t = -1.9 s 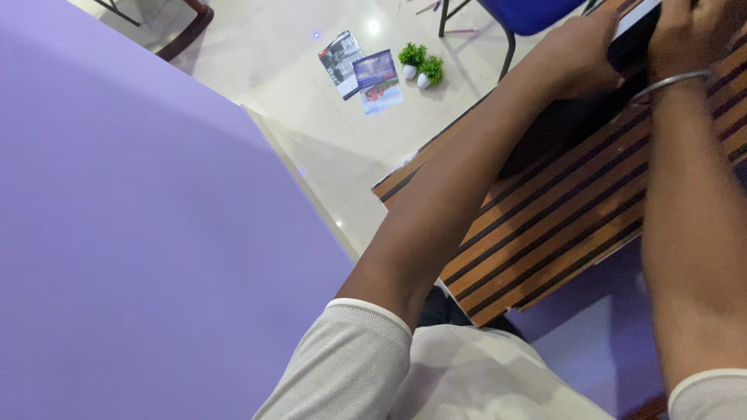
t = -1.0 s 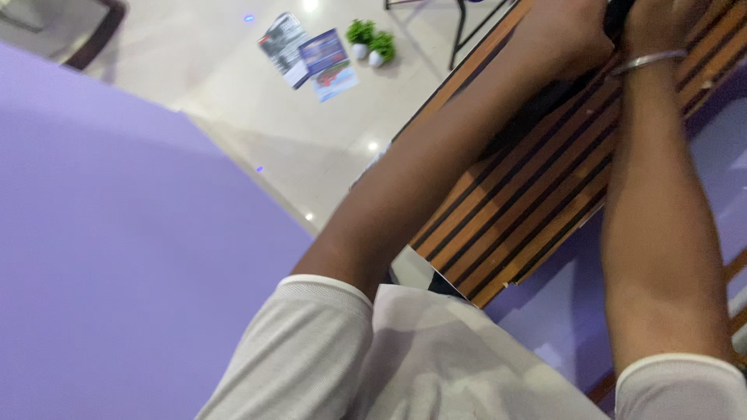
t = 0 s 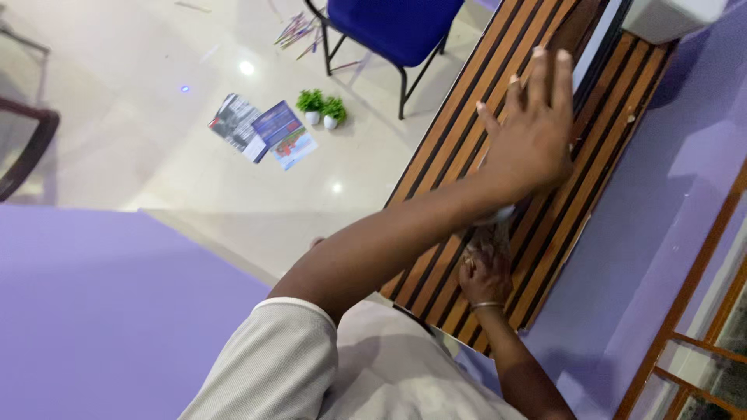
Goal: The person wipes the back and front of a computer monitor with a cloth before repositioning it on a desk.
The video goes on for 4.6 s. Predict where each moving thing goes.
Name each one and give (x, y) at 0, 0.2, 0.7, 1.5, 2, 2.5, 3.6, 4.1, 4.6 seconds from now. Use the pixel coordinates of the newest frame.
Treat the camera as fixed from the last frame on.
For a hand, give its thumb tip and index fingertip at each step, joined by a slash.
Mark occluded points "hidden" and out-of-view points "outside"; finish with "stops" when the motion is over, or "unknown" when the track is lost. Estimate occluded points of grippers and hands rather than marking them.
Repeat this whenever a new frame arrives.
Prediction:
black computer monitor: (572, 87) (536, 90) (522, 92) (544, 27) (551, 6) (492, 14) (633, 122) (635, 127) (636, 132)
beige checked cloth: (493, 239) (488, 243) (463, 263) hidden hidden (475, 284) (462, 211) (590, 46) (540, 72)
left hand: (568, 138)/(567, 47) (574, 139)/(591, 113) (589, 161)/(568, 168) (556, 96)/(583, 88) (507, 56)/(589, 28) (486, 4)/(498, 4) (658, 140)/(691, 141) unknown
right hand: (469, 258)/(472, 244) (469, 248)/(475, 238) (432, 280)/(441, 281) (445, 275)/(464, 284) (430, 274)/(434, 286) (434, 270)/(451, 294) (434, 184)/(448, 217) (576, 51)/(596, 47) (506, 101)/(519, 97)

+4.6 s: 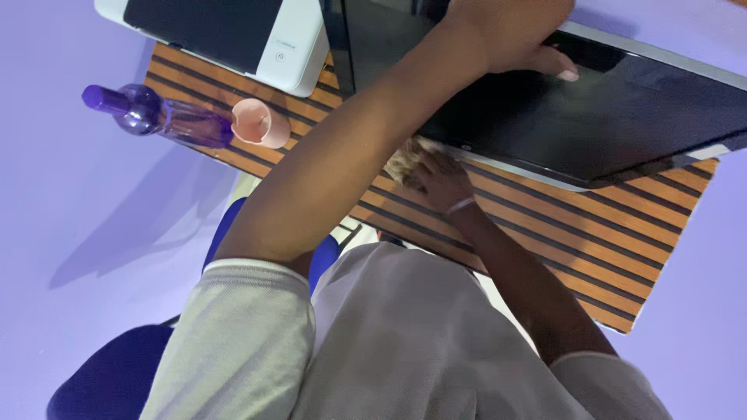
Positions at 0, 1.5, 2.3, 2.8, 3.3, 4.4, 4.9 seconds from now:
black computer monitor: (543, 93) (525, 125) (492, 149) (470, 189) (443, 210) (440, 215) (427, 187)
beige checked cloth: (406, 161) (538, 219) (510, 253) stops
left hand: (566, 74)/(543, 21) (551, 130)/(513, 79) (496, 181)/(495, 114) (418, 206)/(421, 171) (381, 231)/(399, 205) (310, 181)/(312, 173) (300, 169)/(302, 159)
right hand: (422, 181)/(416, 167) (534, 217)/(560, 211) (593, 242)/(638, 232) (622, 256)/(646, 239) (599, 288)/(616, 259) (613, 269)/(601, 264) (595, 220)/(578, 218)

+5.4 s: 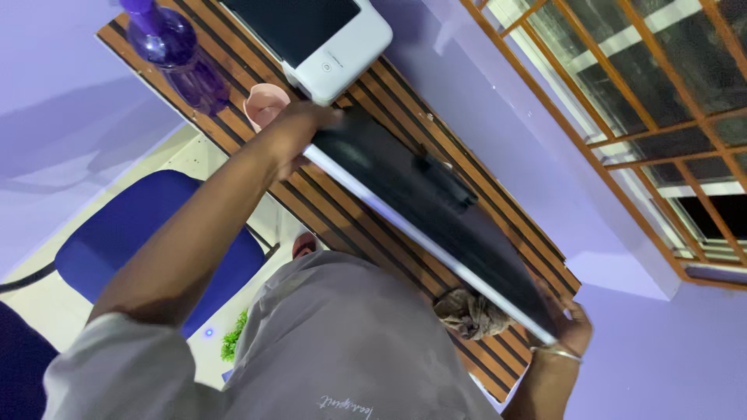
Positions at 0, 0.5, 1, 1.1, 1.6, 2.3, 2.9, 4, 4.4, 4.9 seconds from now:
black computer monitor: (426, 222) (425, 222) (408, 214) (410, 207) (409, 200) (402, 192) (398, 190) (385, 182) (381, 176) (382, 177)
left hand: (336, 114)/(337, 119) (343, 140)/(337, 127) (329, 173)/(316, 155) (333, 170)/(316, 157) (316, 161)/(299, 170) (319, 185)/(314, 199) (322, 188)/(316, 203) (319, 179)/(307, 194) stops
right hand: (566, 297)/(545, 283) (538, 294)/(524, 286) (487, 297)/(474, 291) (483, 293)/(470, 287) (472, 282)/(459, 276) (466, 279)/(461, 274) (464, 275)/(458, 272) (455, 274)/(445, 280) (455, 274)/(445, 284) (452, 280)/(455, 286)

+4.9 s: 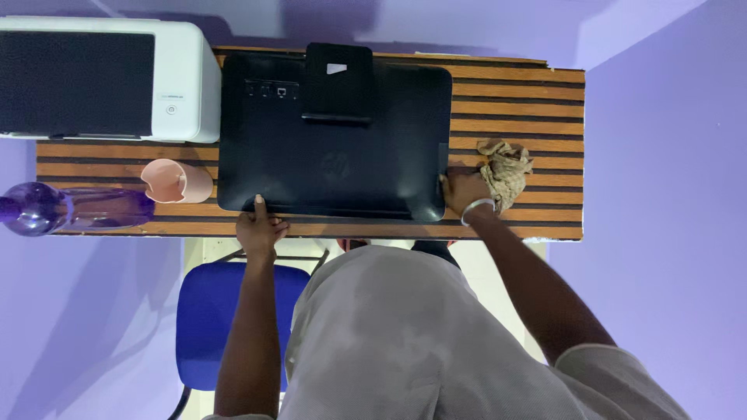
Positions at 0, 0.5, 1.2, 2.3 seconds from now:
beige checked cloth: (505, 171) (526, 162) (501, 159) (538, 192)
left hand: (259, 195)/(263, 214) (264, 206)/(268, 223) (405, 338)/(397, 346) (489, 387)/(491, 392)
right hand: (443, 176)/(453, 178) (490, 197)/(504, 172) (496, 202)/(485, 184) (557, 217)/(531, 209)

